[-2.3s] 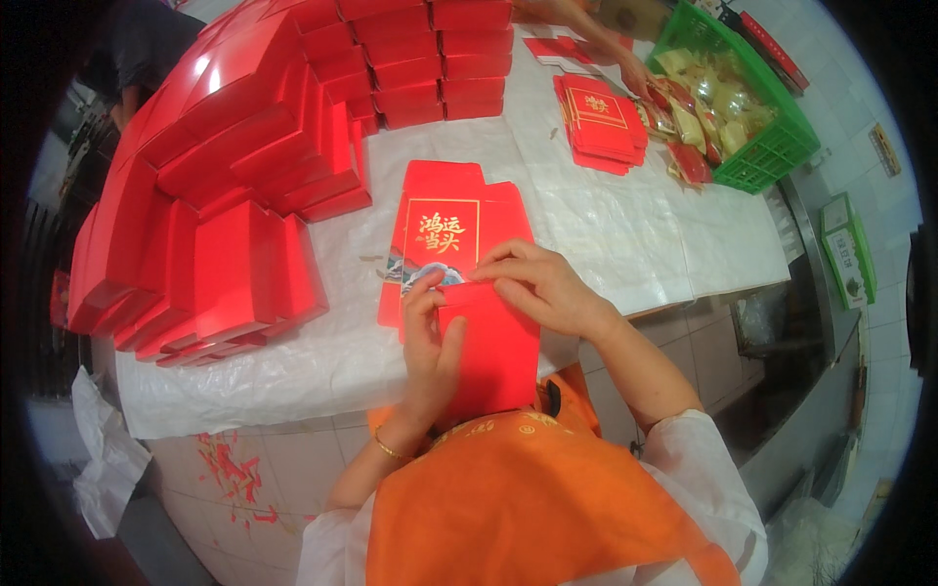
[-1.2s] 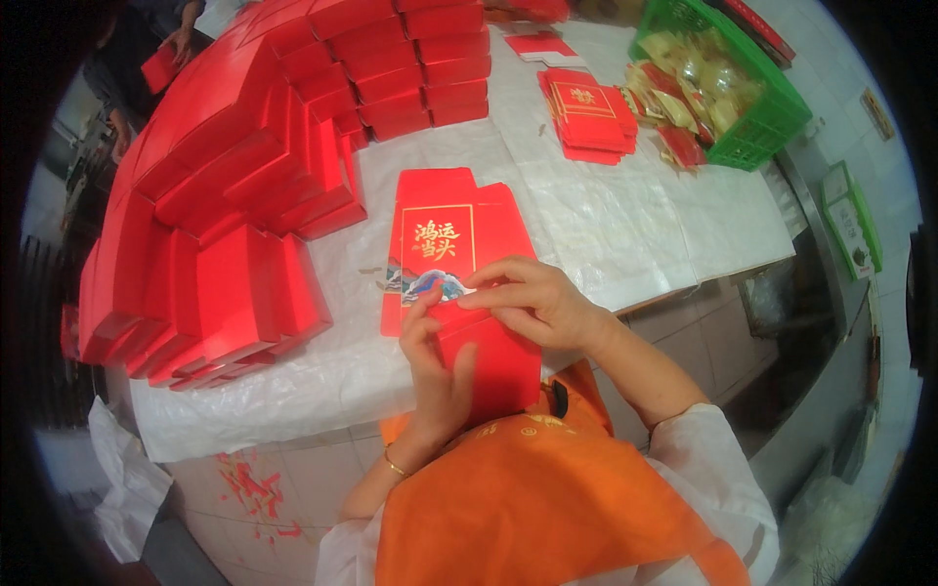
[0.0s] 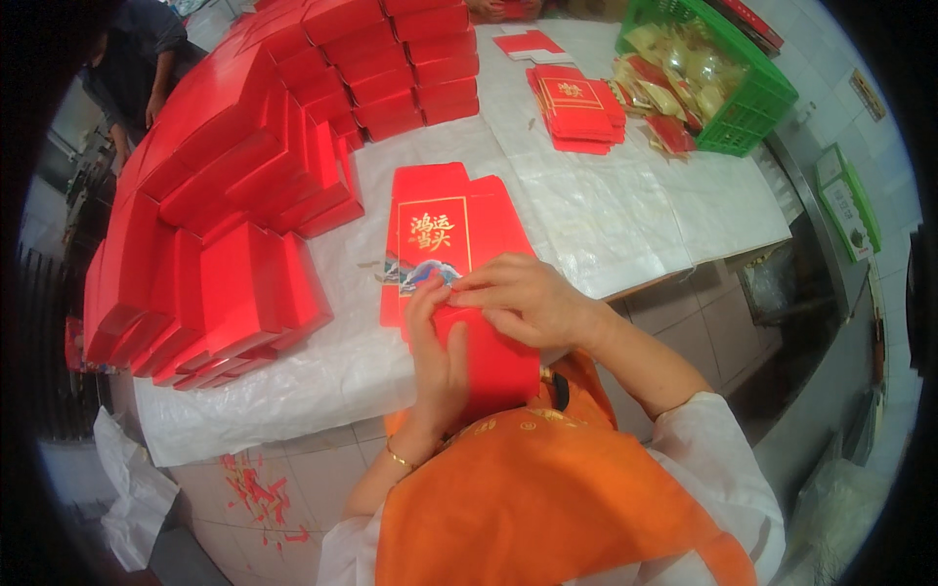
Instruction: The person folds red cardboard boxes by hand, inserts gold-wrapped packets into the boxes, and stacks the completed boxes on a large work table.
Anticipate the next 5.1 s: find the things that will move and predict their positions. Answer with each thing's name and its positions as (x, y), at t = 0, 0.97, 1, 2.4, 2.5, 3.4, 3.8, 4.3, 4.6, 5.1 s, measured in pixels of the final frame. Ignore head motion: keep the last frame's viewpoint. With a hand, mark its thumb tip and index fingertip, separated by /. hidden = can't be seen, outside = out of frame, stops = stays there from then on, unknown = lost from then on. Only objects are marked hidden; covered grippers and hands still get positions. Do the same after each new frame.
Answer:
red cardboard gift box: (488, 359) (489, 347) (489, 347) (487, 360) (488, 361) (532, 201) (445, 234) (435, 286) (441, 283) (438, 251)
red and gold wrapped packet: (668, 135) (668, 135) (668, 135) (668, 135) (668, 135) (668, 135) (668, 135) (658, 134) (649, 136) (616, 172)
left hand: (459, 327)/(450, 293) (445, 325)/(440, 309) (445, 326)/(441, 309) (434, 330)/(439, 312) (437, 327)/(443, 311) (497, 358)/(475, 302) (440, 259)/(418, 242) (429, 295)/(389, 270) (436, 295)/(403, 275) (442, 300)/(415, 267)
right hand: (496, 308)/(461, 299) (508, 290)/(491, 283) (506, 291)/(490, 284) (505, 309)/(470, 301) (503, 315)/(466, 302) (603, 194)/(584, 170) (514, 250)/(508, 216) (656, 154)/(667, 120) (650, 156)/(652, 124) (627, 190)/(616, 152)

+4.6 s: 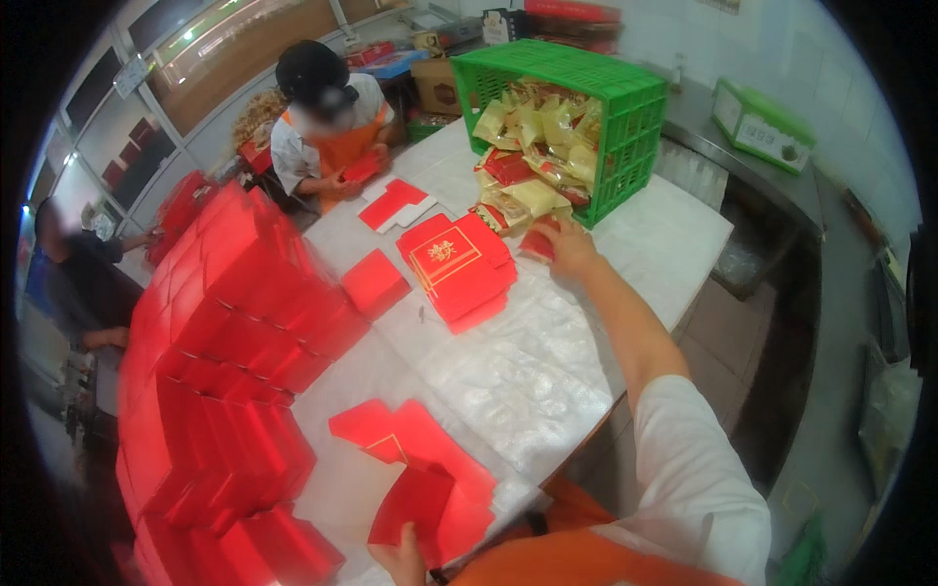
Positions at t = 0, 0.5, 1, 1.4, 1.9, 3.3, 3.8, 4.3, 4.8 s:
red cardboard gift box: (410, 508) (395, 492) (398, 514) (369, 545) (375, 529) (368, 543) (382, 524) stops
red and gold wrapped packet: (539, 245) (501, 365) (341, 582) (369, 555) (360, 564) hidden hidden hidden hidden
left hand: (410, 524)/(378, 512) (414, 533)/(380, 515) (409, 561)/(361, 541) (399, 561)/(338, 539) (333, 563)/(333, 543) outside/(332, 554) (369, 564)/(327, 545) (368, 563)/(319, 548) (372, 558)/(327, 544)
right hand: (551, 265)/(537, 229) (522, 380)/(497, 335) (382, 564)/(342, 560) (346, 562)/(320, 569) (350, 527)/(332, 515) (372, 550)/(335, 539) (345, 519)/(346, 515) (341, 548)/(345, 523) (334, 522)/(334, 495)

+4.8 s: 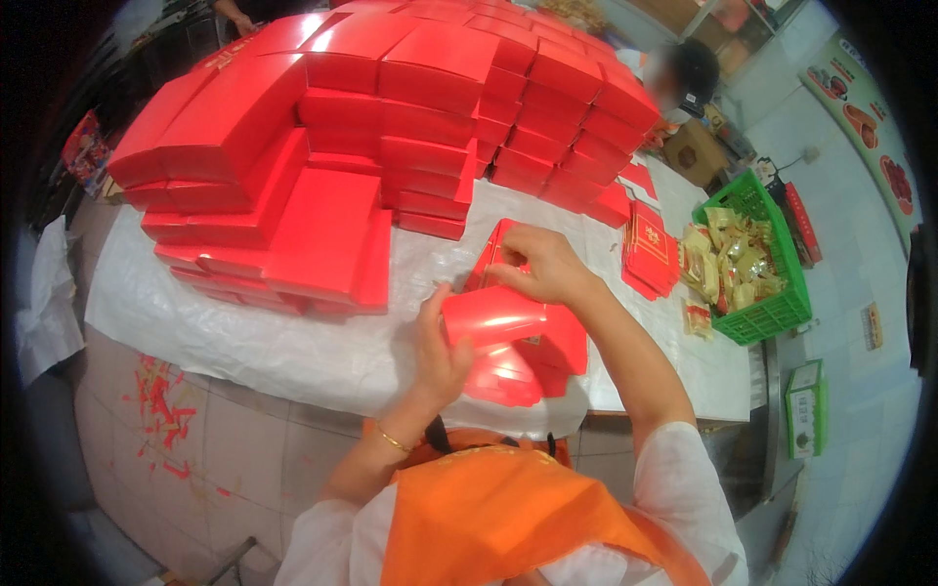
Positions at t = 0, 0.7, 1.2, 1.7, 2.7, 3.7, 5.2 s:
red cardboard gift box: (494, 319) (481, 308) (479, 315) (482, 315) (466, 293) (323, 202) (323, 202)
left hand: (464, 338)/(445, 288) (472, 318)/(473, 293) (467, 334)/(482, 308) (457, 333)/(475, 304) (449, 341)/(423, 298) (336, 297)/(295, 270) (475, 341)/(466, 301)
right hand: (491, 281)/(513, 266) (499, 326)/(488, 287) (507, 328)/(490, 298) (523, 322)/(498, 296) (483, 342)/(492, 298) (401, 313)/(400, 265) (709, 262)/(714, 262)

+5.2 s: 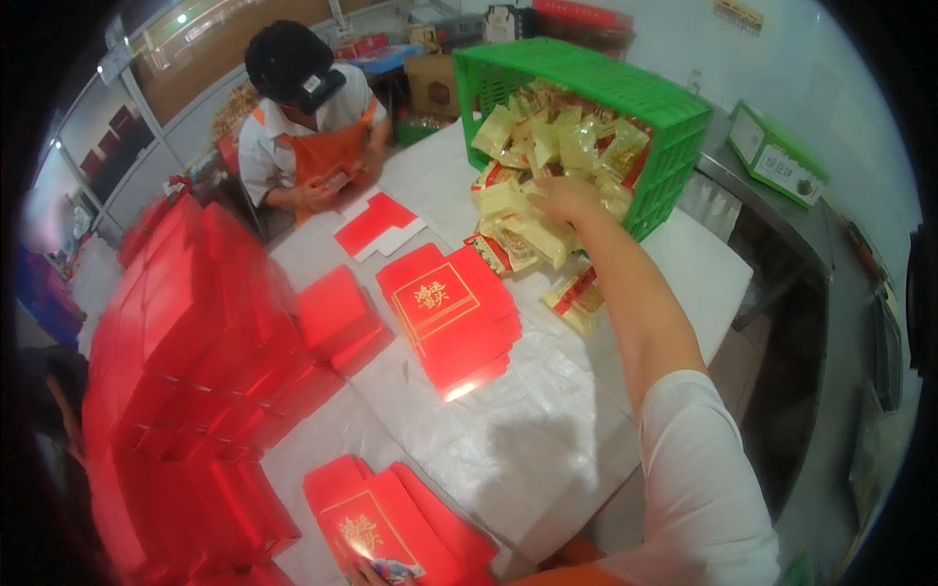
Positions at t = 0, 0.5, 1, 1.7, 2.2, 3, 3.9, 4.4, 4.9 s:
red cardboard gift box: (378, 535) (378, 535) (378, 535) (377, 534) (380, 578) outside outside outside outside
gold packet with red stripe: (513, 246) (510, 281) (524, 333) (508, 358) stops
gold wrapped packet: (544, 231) (551, 334) (528, 411) stops
gold packet with red stripe: hidden hidden (611, 317) (577, 366) stops
gold packet with red stripe: (577, 297) (577, 297) (603, 411) (607, 421) stops
left hand: (401, 573)/(359, 560) (416, 571)/(369, 557) (413, 574)/(365, 559) (406, 560)/(354, 546) (347, 575)/(344, 557) outside outside outside outside
right hand: (529, 200)/(538, 186) (521, 267)/(526, 256) (557, 363)/(544, 323) (445, 535)/(420, 513) (438, 529)/(409, 499) outside outside outside outside

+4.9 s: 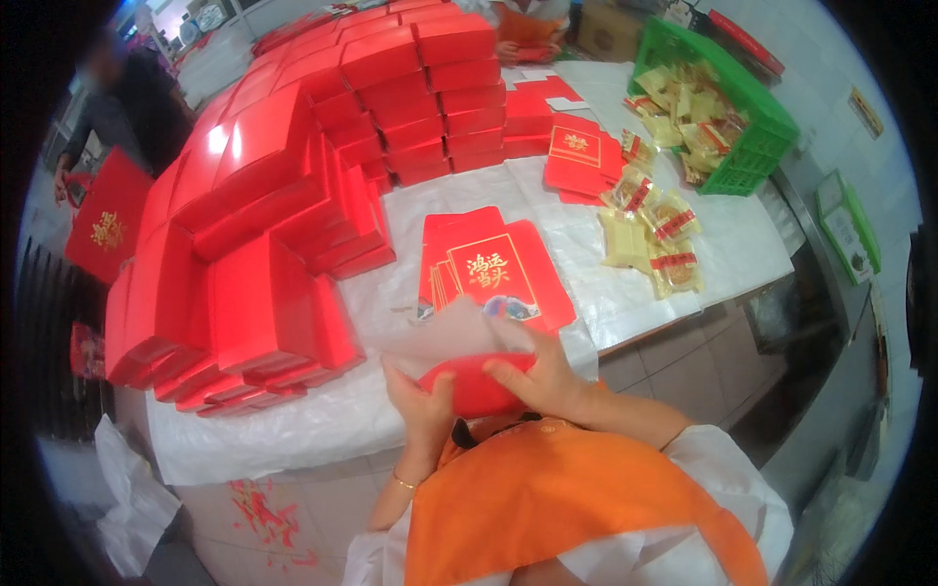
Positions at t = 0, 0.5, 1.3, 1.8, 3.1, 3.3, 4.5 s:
red cardboard gift box: (472, 369) (483, 359) (496, 376) (502, 371) (510, 375) (521, 372) (519, 373)
left hand: (446, 369)/(409, 336) (456, 356)/(416, 322) (450, 365)/(456, 348) (451, 349)/(446, 327) (460, 348)/(477, 338) (477, 354)/(484, 334) (481, 373)/(483, 338)
right hand: (482, 373)/(485, 311) (506, 330)/(510, 284) (528, 335)/(514, 325) (532, 334)/(521, 298) (538, 341)/(508, 332) (537, 325)/(530, 322) (554, 366)/(526, 333)

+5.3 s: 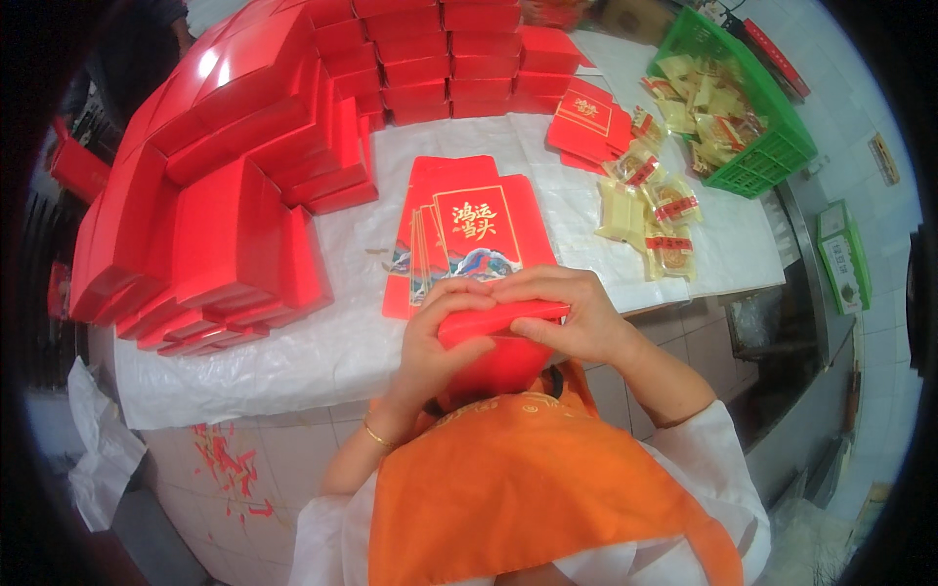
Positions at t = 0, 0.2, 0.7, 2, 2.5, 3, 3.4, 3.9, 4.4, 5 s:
left hand: (484, 336)/(488, 308) (483, 337)/(482, 306) (476, 333)/(480, 286) (470, 321)/(457, 261) (467, 322)/(459, 267) (465, 310)/(472, 288) (485, 327)/(475, 273) (468, 313)/(478, 272) (464, 320)/(482, 277) (461, 308)/(478, 290)
right hand: (516, 326)/(500, 294) (512, 324)/(498, 295) (522, 327)/(500, 296) (516, 311)/(482, 288) (520, 307)/(487, 288) (518, 307)/(495, 286) (532, 308)/(500, 289) (535, 309)/(504, 291) (534, 318)/(500, 299) (532, 303)/(509, 288)

